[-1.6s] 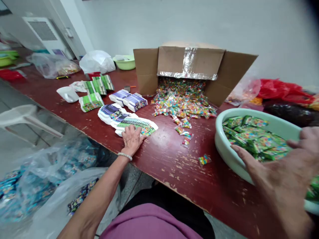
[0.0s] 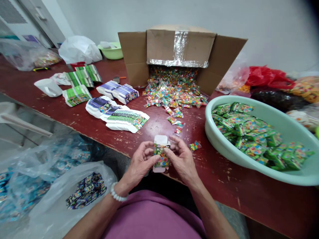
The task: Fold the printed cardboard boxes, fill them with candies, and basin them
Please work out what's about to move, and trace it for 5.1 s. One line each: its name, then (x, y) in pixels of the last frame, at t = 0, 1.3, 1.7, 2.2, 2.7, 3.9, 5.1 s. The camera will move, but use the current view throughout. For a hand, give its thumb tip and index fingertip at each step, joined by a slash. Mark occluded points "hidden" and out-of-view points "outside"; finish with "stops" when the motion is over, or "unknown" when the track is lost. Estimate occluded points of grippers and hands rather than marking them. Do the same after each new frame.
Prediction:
green printed candy box: (160, 154) (157, 164) (158, 163) (156, 162) (149, 151) (158, 162) (157, 163)
small clear packet of colorful candies: (177, 131) (177, 131) (177, 131) (177, 131) (177, 130) (164, 155) hidden
left hand: (162, 156)/(158, 146) (158, 149)/(164, 161) (158, 149)/(167, 160) (158, 148)/(162, 145) (156, 149)/(152, 140) (164, 164)/(164, 159) (160, 149)/(164, 155)
right hand: (164, 148)/(166, 140) (160, 154)/(161, 154) (162, 152)/(163, 154) (163, 149)/(160, 150) (174, 132)/(175, 130) (168, 152)/(164, 154) (163, 153)/(163, 154)

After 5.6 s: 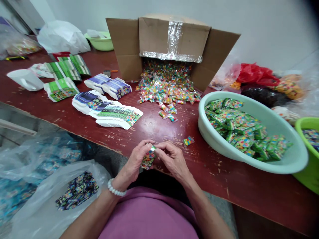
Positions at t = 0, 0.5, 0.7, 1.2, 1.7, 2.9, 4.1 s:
green printed candy box: (148, 158) (148, 160) (147, 159) (161, 151) hidden hidden hidden
green printed candy box: hidden hidden hidden (120, 115) (120, 116) (156, 149) (151, 159)
left hand: (154, 145)/(156, 144) (152, 142)/(159, 146) (149, 143)/(152, 146) (138, 127)/(135, 121) (130, 123)/(124, 118) (163, 170)/(165, 155) (161, 171)/(164, 162)
right hand: (155, 151)/(153, 149) (154, 152)/(152, 153) (144, 169)/(147, 147) (165, 156)/(166, 133) (181, 136)/(192, 120) (146, 158)/(154, 135) (158, 160)/(157, 160)

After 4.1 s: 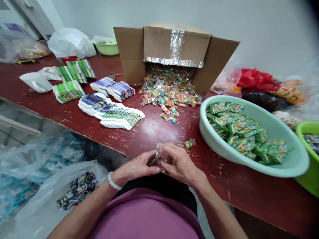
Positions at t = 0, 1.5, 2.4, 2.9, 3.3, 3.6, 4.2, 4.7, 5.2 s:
green printed candy box: (154, 159) (160, 154) (156, 161) (155, 162) (156, 161) (155, 162) (152, 160) (150, 153) (143, 143)
small clear packet of colorful candies: (174, 121) (174, 121) (174, 121) (174, 121) (174, 121) (174, 121) (174, 121) (174, 120) (166, 136)
left hand: (163, 171)/(166, 163) (161, 154)/(160, 144) (157, 150)/(154, 141) (155, 143)/(166, 152) (156, 145)/(165, 153) (156, 145)/(164, 146) (152, 141)/(164, 150) (155, 150)/(153, 144) (142, 141)/(137, 139)
right hand: (161, 161)/(159, 160) (164, 148)/(162, 146) (163, 149)/(161, 149) (160, 149)/(158, 148) (160, 147)/(159, 149) (159, 150)/(160, 151) (157, 150)/(155, 152) (174, 121)/(175, 119) (168, 134)/(168, 134)

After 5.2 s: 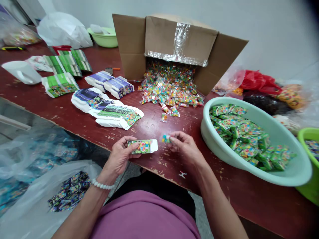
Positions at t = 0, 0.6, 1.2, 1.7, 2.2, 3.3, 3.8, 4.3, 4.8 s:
green printed candy box: (142, 147) (155, 162) (148, 166) (146, 165) (143, 164) hidden hidden hidden hidden
green printed candy box: hidden hidden hidden hidden (116, 116) (122, 117) (144, 164) (153, 156) (155, 154)
small clear packet of colorful candies: (166, 139) (162, 153) hidden hidden hidden hidden hidden hidden hidden
left hand: (141, 144)/(135, 140) (160, 167)/(162, 157) (151, 151)/(154, 155) (150, 149)/(153, 151) (146, 144)/(155, 150) (129, 123)/(126, 120) (155, 176)/(162, 172) (163, 165)/(161, 170) (155, 154)/(147, 138)
right hand: (169, 136)/(168, 136) (162, 149)/(159, 149) (154, 155)/(153, 156) unknown

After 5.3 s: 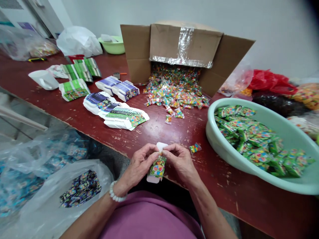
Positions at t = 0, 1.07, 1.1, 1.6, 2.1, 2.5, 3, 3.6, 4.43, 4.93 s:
green printed candy box: (158, 166) (157, 164) (157, 165) (149, 148) (142, 147) (148, 148) (156, 165) (156, 163) (154, 166) (152, 169)
small clear packet of colorful candies: (168, 119) (168, 119) (168, 119) (168, 120) (168, 131) (168, 147) (164, 152) hidden hidden hidden
left hand: (160, 155)/(160, 155) (158, 146)/(170, 159) (158, 146)/(170, 157) (156, 145)/(154, 140) (143, 141)/(139, 137) (147, 145)/(140, 142) (161, 167)/(161, 156) (157, 147)/(164, 155) (159, 150)/(166, 149) (158, 150)/(165, 150)
right hand: (163, 151)/(165, 151) (163, 152)/(160, 155) (163, 153)/(160, 156) (165, 125)/(166, 118) (171, 125)/(170, 125) (172, 143)/(171, 140) (166, 149)/(167, 147) (165, 152)/(165, 144) (159, 158)/(159, 158) (158, 162)/(156, 159)

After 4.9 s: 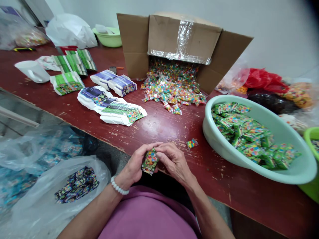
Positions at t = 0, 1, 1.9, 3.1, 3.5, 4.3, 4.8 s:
green printed candy box: (125, 112) (125, 111) (154, 153) (157, 158) (161, 152) (160, 163) (158, 164)
left hand: (155, 145)/(163, 145) (133, 118)/(131, 117) (164, 166)/(165, 165) (169, 160)/(165, 163) (162, 154)/(154, 133) (161, 154)/(160, 145) (155, 144)/(166, 156)
right hand: (155, 156)/(154, 153) (196, 142)/(216, 126) (157, 151)/(160, 134) (161, 150)/(160, 150) (165, 145)/(169, 136) (164, 148)/(164, 148) (162, 152)/(163, 154)

